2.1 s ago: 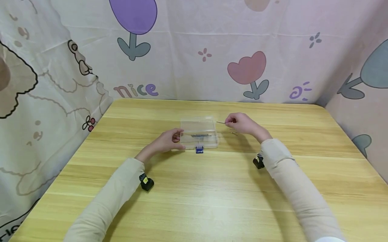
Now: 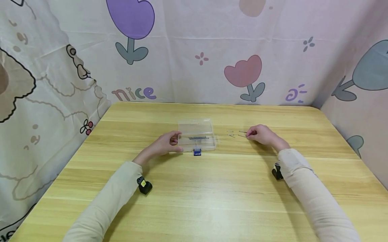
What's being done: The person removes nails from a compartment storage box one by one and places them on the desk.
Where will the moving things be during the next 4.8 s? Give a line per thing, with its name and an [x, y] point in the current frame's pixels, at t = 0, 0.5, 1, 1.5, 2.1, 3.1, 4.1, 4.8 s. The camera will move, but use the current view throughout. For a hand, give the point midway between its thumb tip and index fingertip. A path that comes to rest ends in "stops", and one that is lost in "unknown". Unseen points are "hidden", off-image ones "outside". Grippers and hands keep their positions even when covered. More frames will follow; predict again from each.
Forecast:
right hand: [245, 138] [245, 137] [245, 137] [244, 135] [221, 133] [197, 137] stops

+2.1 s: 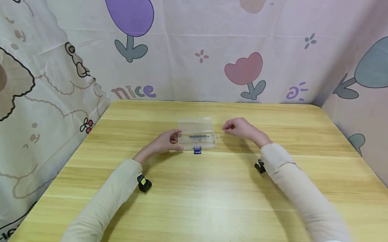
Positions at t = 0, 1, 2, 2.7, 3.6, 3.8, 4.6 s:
long metal nail: hidden hidden [198, 131] [198, 131] [197, 129] [199, 127] [232, 123]
right hand: [221, 131] [197, 136] [197, 136] [197, 136] [195, 131] [197, 129] [231, 124]

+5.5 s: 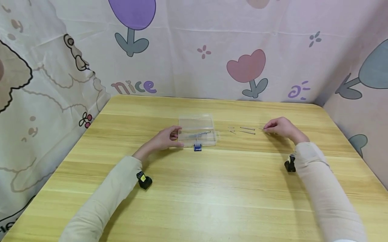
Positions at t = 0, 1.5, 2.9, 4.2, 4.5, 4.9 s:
right hand: [262, 130] [262, 130] [202, 131] [198, 134] stops

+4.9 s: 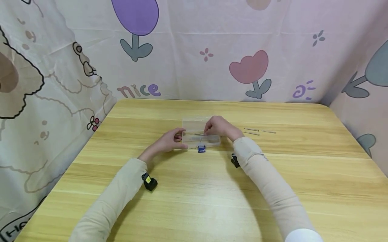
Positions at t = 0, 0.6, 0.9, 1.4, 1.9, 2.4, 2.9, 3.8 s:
long metal nail: [206, 133] [206, 130] [215, 129] [241, 128] [260, 131] [269, 136] stops
right hand: [202, 134] [206, 131] [217, 130] [241, 128] [261, 132] [268, 136] stops

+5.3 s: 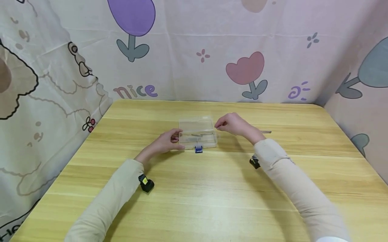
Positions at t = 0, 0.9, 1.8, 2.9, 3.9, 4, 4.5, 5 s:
long metal nail: hidden hidden [204, 135] [203, 127] [253, 130] [256, 131] [265, 137] [262, 136]
right hand: [213, 129] [201, 134] [201, 136] [201, 127] [253, 130] [257, 132] [262, 137] [260, 136]

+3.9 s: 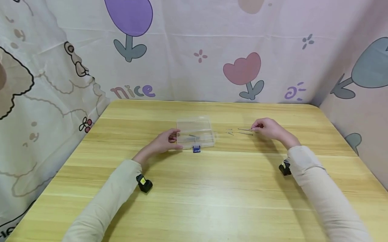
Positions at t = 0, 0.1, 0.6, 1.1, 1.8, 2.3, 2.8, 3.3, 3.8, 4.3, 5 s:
long metal nail: [250, 130] [253, 131] [261, 137] stops
right hand: [250, 130] [254, 131] [259, 137] [257, 136] [256, 136] [256, 137] [258, 136] [242, 134] [208, 132] [194, 133] [191, 135]

